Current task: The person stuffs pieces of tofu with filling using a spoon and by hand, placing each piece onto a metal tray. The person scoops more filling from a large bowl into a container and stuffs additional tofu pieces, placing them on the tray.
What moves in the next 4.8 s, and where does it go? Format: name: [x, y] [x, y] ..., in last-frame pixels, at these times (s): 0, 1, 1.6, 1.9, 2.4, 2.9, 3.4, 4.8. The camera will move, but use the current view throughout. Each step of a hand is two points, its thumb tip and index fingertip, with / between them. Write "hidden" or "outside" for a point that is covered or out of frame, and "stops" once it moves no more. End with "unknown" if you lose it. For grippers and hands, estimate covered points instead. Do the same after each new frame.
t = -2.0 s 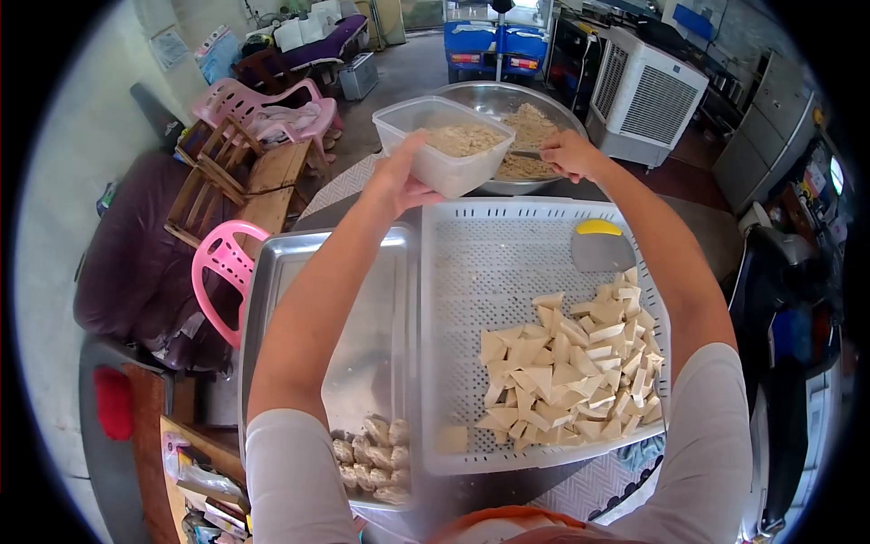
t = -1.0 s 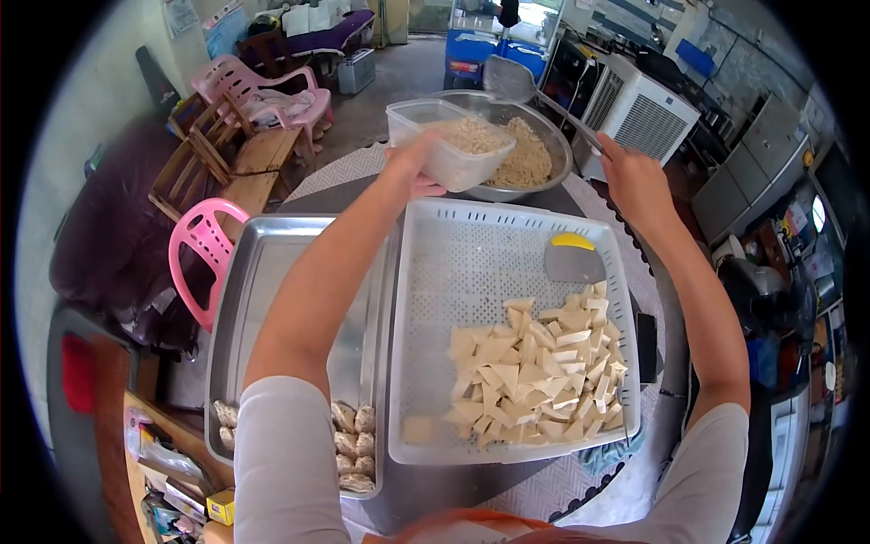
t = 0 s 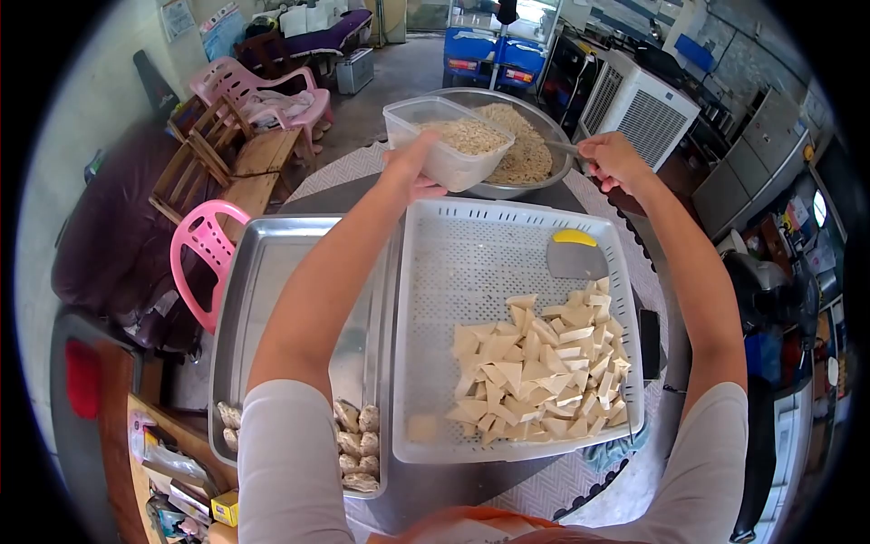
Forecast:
clear plastic container of filling: [450, 140] [463, 140] [462, 141] [463, 141] [464, 139] [459, 142] [468, 128] [369, 444]
long-handled metal spatula: [546, 144] [557, 127] [538, 171] [542, 110] [516, 104] [553, 148] [542, 179] hidden
white perforated basket of tofu: [517, 328] [517, 328] [517, 328] [517, 328] [517, 328] [517, 328] [517, 328] [526, 345]
left hand: [442, 135]/[414, 153] [453, 136]/[428, 150] [451, 137]/[427, 150] [452, 135]/[427, 149] [453, 134]/[442, 150] [443, 155]/[438, 159] [467, 131]/[452, 141] [340, 528]/[348, 467]
right hand: [585, 149]/[578, 153] [603, 161]/[600, 150] [563, 169]/[558, 172] [597, 130]/[591, 133] [600, 171]/[595, 148] [602, 183]/[599, 176] [572, 184]/[570, 181] [491, 473]/[505, 463]

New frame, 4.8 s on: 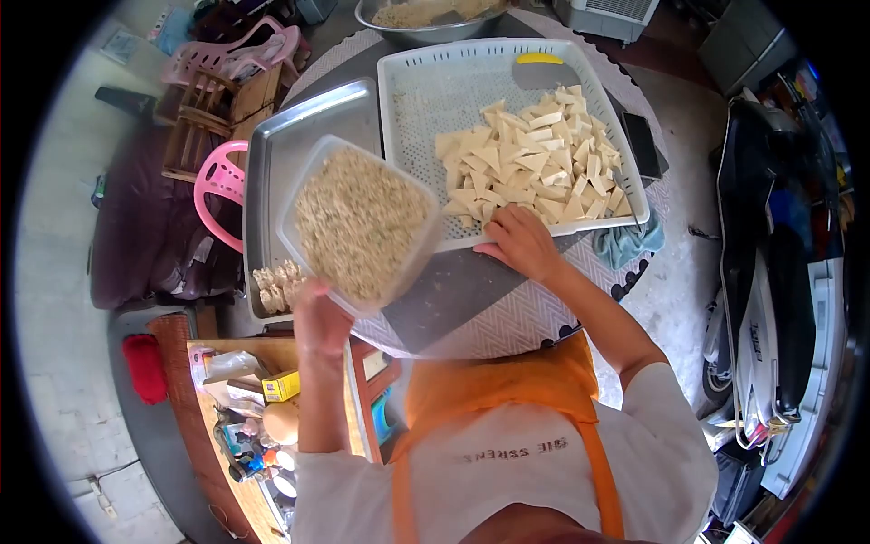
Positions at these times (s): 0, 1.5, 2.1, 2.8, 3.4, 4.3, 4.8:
clear plastic container of filling: [360, 223] [521, 285] stops
small metal spoon: hidden hidden hidden hidden hidden [645, 211] [601, 258]
left hand: [326, 280]/[341, 239] [505, 339]/[521, 326] [442, 255]/[446, 243] [456, 240]/[454, 228] [455, 230]/[460, 226] [463, 236]/[466, 228] [517, 231]/[516, 229]
right hand: [486, 248]/[495, 232] [581, 204]/[580, 202] [593, 220]/[596, 217] [573, 202]/[584, 207] [603, 193]/[608, 196] [656, 219]/[655, 215] [635, 273]/[620, 270]

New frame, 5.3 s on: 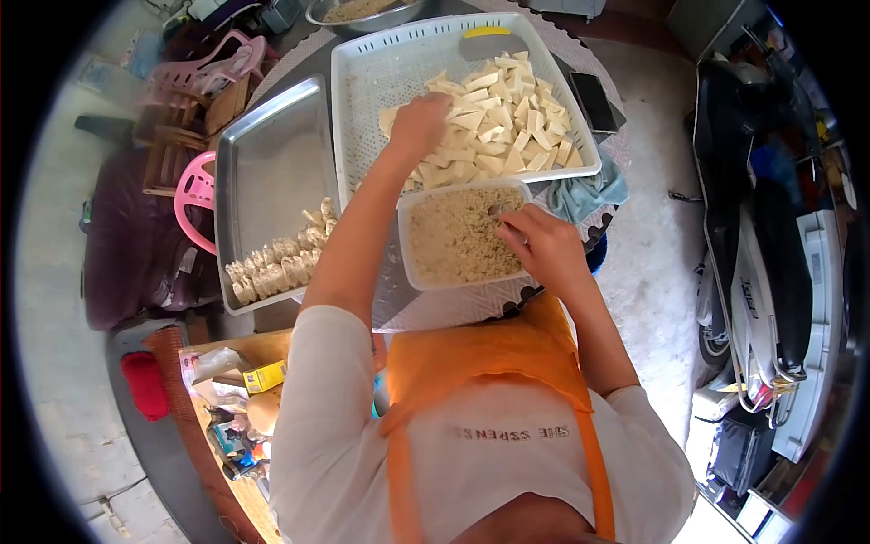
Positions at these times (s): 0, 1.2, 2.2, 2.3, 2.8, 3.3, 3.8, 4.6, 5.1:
small metal spoon: [508, 222] [486, 242] [516, 206] [515, 206] [488, 204] [499, 207] [500, 212] [481, 217] [495, 212]
triangular tofu piece: hidden [436, 203] [433, 217] [448, 218] [463, 215] [430, 211] [453, 209] [441, 223] hidden
left hand: [443, 114]/[450, 103] [438, 215]/[448, 182] [435, 219]/[448, 198] [448, 224]/[464, 200] [467, 218]/[479, 208] [435, 210]/[442, 203] [459, 207]/[465, 205] [420, 192]/[452, 202] [409, 184]/[438, 202]
right hand: [508, 233]/[511, 224] [483, 242]/[474, 232] [523, 198]/[509, 201] [526, 197]/[512, 199] [474, 207]/[477, 208] [492, 204]/[485, 211] [500, 204]/[491, 206] [483, 213]/[477, 217] [514, 204]/[501, 206]

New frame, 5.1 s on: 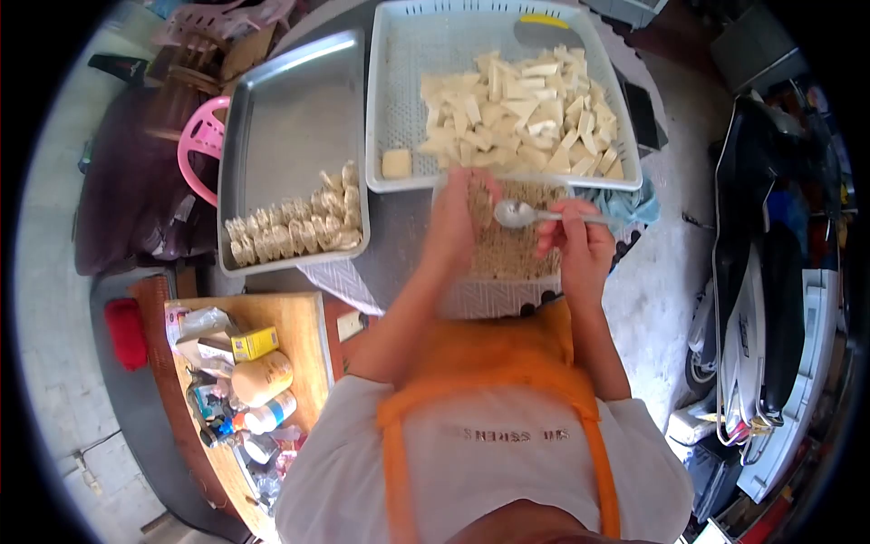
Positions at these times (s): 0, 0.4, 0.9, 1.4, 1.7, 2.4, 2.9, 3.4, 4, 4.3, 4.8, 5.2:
small metal spoon: [546, 215] [576, 212] [575, 222] [553, 225] [574, 211] [569, 220] [566, 228] [563, 231] [576, 230] [580, 228] [528, 222] [573, 214]
triangular tofu piece: hidden hidden hidden [509, 214] [499, 206] [482, 230] [480, 225] [481, 224] [483, 223] [483, 222] [476, 227] [473, 223]
left hand: [459, 165]/[488, 191] [484, 177]/[486, 214] [468, 175]/[480, 219] [502, 189]/[511, 185] [516, 216]/[518, 197] [481, 188]/[487, 221] [480, 190]/[498, 204] [491, 197]/[499, 226] [481, 198]/[488, 235] [476, 194]/[506, 207] [456, 190]/[503, 206] [464, 193]/[486, 216]
right hand: [569, 211]/[554, 210] [587, 206]/[575, 207] [590, 217]/[576, 216] [564, 214]/[548, 218] [594, 200]/[579, 202] [574, 214]/[564, 216] [570, 222]/[559, 224] [575, 223]/[563, 222] [590, 222]/[578, 220] [594, 221]/[579, 218] [529, 217]/[521, 215] [593, 207]/[578, 209]

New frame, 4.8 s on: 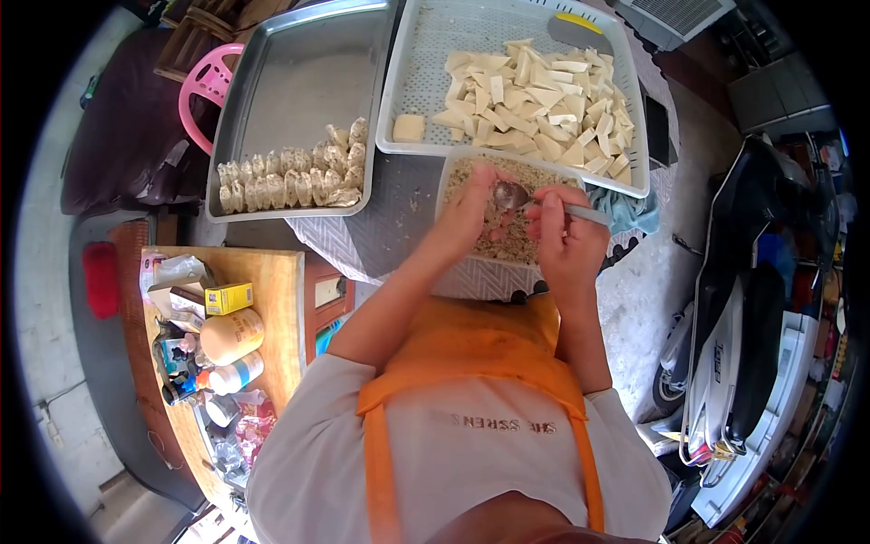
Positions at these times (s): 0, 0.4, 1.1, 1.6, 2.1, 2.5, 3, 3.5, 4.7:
small metal spoon: [546, 204] [590, 205] [595, 225] [591, 228] [587, 215] [591, 221] [590, 222] [588, 222] [601, 237]
triangular tofu piece: [489, 201] [487, 196] hidden hidden [523, 186] [501, 195] [498, 197] [495, 199] hidden
left hand: [477, 160]/[518, 186] [484, 163]/[500, 192] [505, 170]/[517, 200] [500, 165]/[495, 208] [525, 189]/[530, 171] [506, 167]/[527, 167] [491, 160]/[501, 198] [497, 162]/[522, 182] [331, 130]/[338, 125]
right hand: [548, 199]/[540, 196] [611, 201]/[596, 201] [611, 221]/[597, 218] [608, 224]/[595, 220] [605, 209]/[590, 207] [606, 217]/[593, 212] [605, 218]/[592, 213] [604, 218]/[591, 213] [618, 233]/[602, 228]

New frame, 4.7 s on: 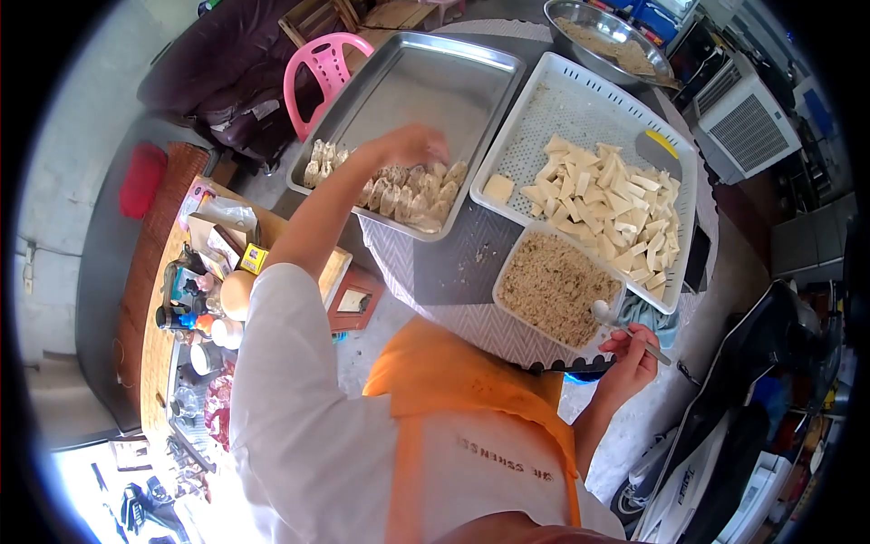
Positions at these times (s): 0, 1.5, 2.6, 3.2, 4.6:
stuffed tofu piece: hidden [479, 161] hidden [584, 255] [575, 278]
left hand: [437, 161]/[444, 159] [487, 141]/[500, 140] [572, 224]/[557, 262] [580, 226]/[598, 236] [571, 245]/[580, 266]

